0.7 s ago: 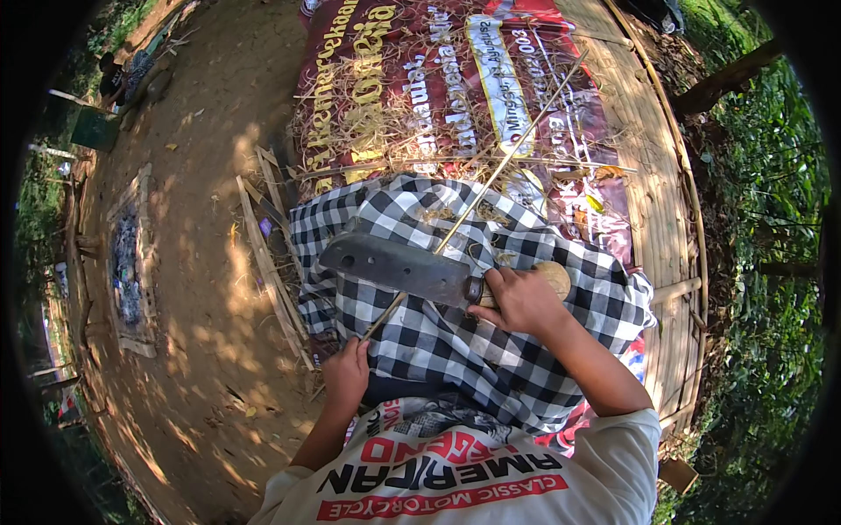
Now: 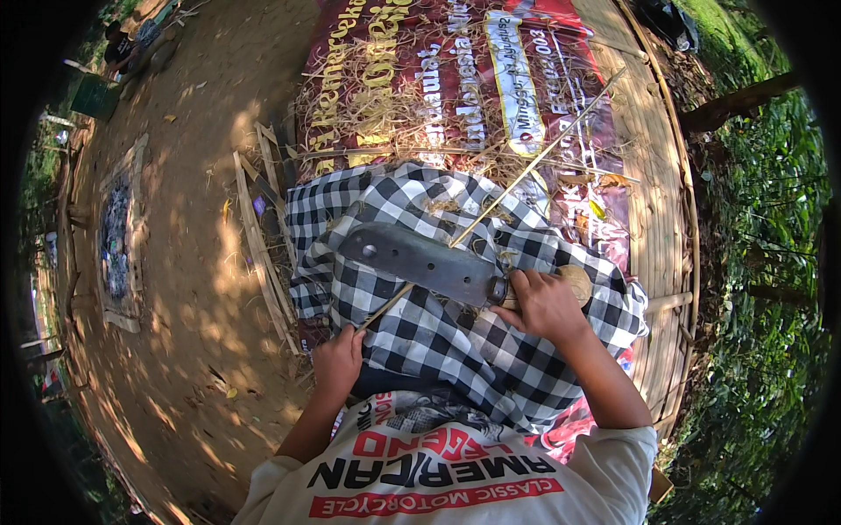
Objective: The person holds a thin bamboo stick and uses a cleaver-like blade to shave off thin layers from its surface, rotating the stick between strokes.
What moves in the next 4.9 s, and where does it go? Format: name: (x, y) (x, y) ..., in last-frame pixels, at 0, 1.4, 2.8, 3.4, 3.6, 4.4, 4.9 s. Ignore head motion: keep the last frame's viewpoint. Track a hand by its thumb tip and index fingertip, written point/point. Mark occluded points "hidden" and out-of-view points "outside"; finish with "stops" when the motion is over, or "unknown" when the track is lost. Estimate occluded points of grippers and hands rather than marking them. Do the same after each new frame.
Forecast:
cleaver with wooden handle: (463, 276) (648, 201) (509, 245) (508, 225) (486, 245) (503, 221) (497, 239)
thin bamboo stick: (478, 219) (487, 194) (508, 214) (491, 187) (498, 201) (503, 198) (506, 205)
right hand: (493, 309)/(523, 286) (636, 253)/(643, 264) (543, 278)/(571, 252) (527, 271)/(563, 258) (503, 283)/(539, 263) (524, 258)/(558, 245) (525, 264)/(558, 246)

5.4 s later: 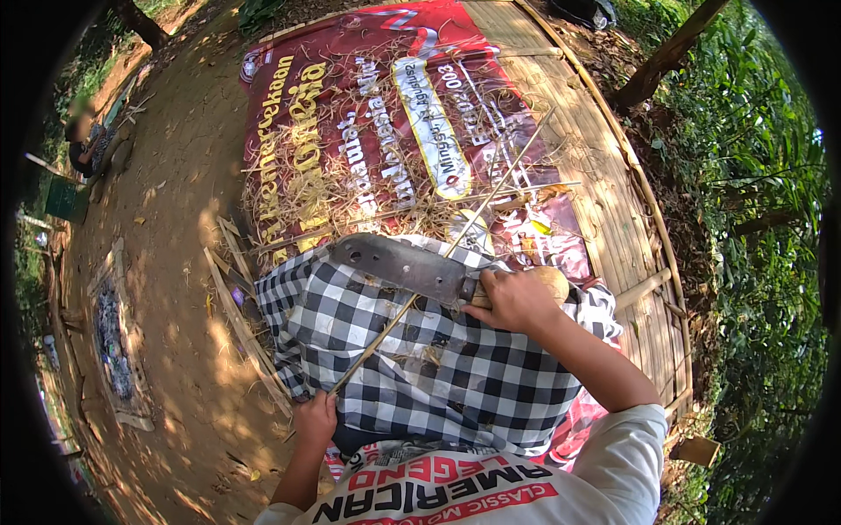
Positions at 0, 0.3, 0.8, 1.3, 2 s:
cleaver with wooden handle: (444, 278) (514, 195) (494, 252) (491, 253) (523, 229)
right hand: (471, 305)/(501, 280) (533, 241)/(560, 237) (520, 278)/(548, 256) (518, 283)/(545, 261) (548, 250)/(573, 235)

